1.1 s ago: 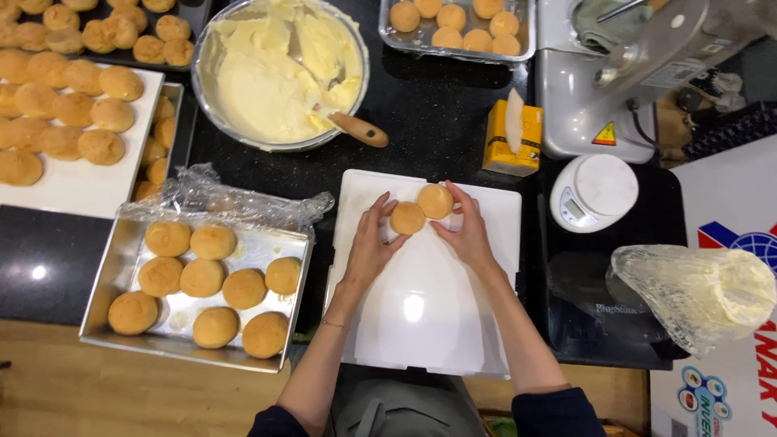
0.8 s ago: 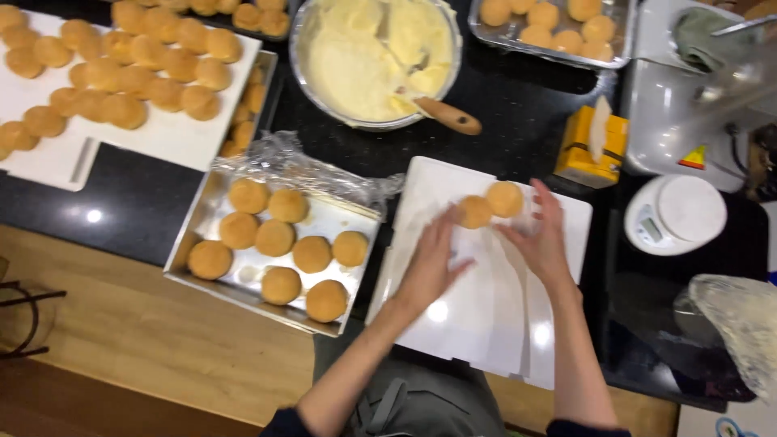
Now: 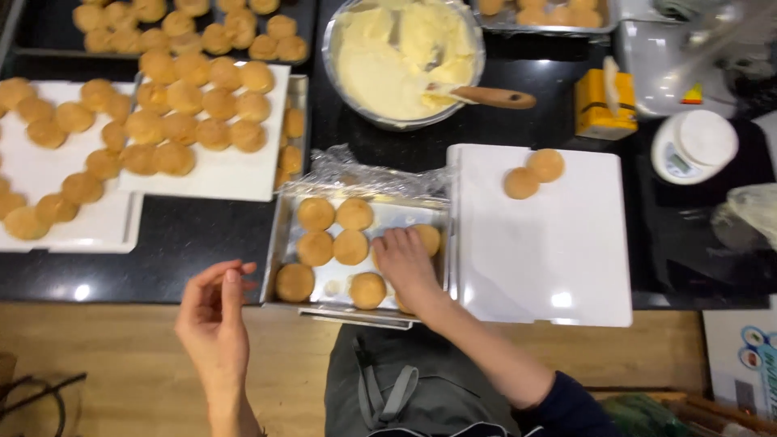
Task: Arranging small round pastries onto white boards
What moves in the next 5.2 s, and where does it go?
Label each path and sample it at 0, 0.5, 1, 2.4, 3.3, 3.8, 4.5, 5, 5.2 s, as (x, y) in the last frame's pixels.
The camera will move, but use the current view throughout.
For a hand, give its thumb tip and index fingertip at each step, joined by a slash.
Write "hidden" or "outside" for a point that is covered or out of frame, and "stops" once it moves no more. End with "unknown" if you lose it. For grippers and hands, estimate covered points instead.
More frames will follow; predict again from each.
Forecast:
round golden pastry: (388, 252) (551, 198) (565, 188) stops
small pale round pastry: (424, 240) (424, 240) (424, 240) (424, 240) (433, 233) (506, 216) (503, 206) stops
round golden-brown pastry: (294, 282) (294, 282) (294, 282) (294, 282) (294, 282) (290, 282) (305, 271) (481, 232) (486, 232)
left hand: (230, 273)/(234, 267) (520, 219)/(520, 204) (525, 201)/(514, 158) (546, 273)/(547, 246) (264, 278)/(257, 264) (303, 307)/(286, 251) (327, 294)/(286, 241) (480, 250)/(482, 219) (493, 255)/(481, 208)
right hand: (403, 267)/(383, 248) (538, 213)/(557, 181) (565, 213)/(577, 162) (586, 192)/(590, 178) (422, 256)/(435, 206) (489, 219)/(524, 209) (512, 222)/(524, 209) (519, 230)/(522, 196) (516, 222)/(491, 198)

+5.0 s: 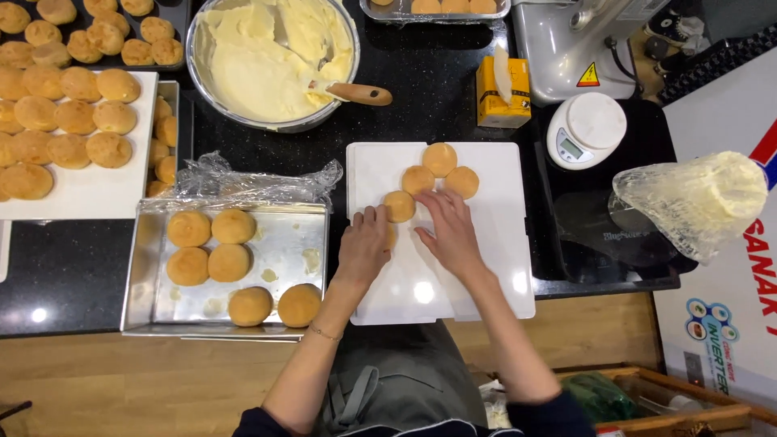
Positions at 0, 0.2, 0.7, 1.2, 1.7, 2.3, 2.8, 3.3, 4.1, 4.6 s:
round golden pastry: (188, 266) (188, 266) (188, 266) (188, 266) (188, 266) (188, 266) (188, 266) (188, 266) (187, 275) (393, 281)
left hand: (384, 253)/(382, 221) (395, 257)/(377, 211) (402, 254)/(366, 215) (409, 252)/(365, 210) (391, 249)/(372, 209) (405, 248)/(366, 215) (411, 231)/(384, 199) (411, 253)/(388, 227) (204, 295)/(172, 253) (366, 293)/(390, 264)
right hand: (418, 230)/(414, 196) (418, 222)/(388, 199) (406, 227)/(389, 192) (416, 224)/(391, 197) (413, 221)/(395, 199) (440, 224)/(439, 211) (421, 233)/(422, 210) (434, 232)/(439, 214) (264, 286)/(260, 267) (378, 292)/(395, 253)

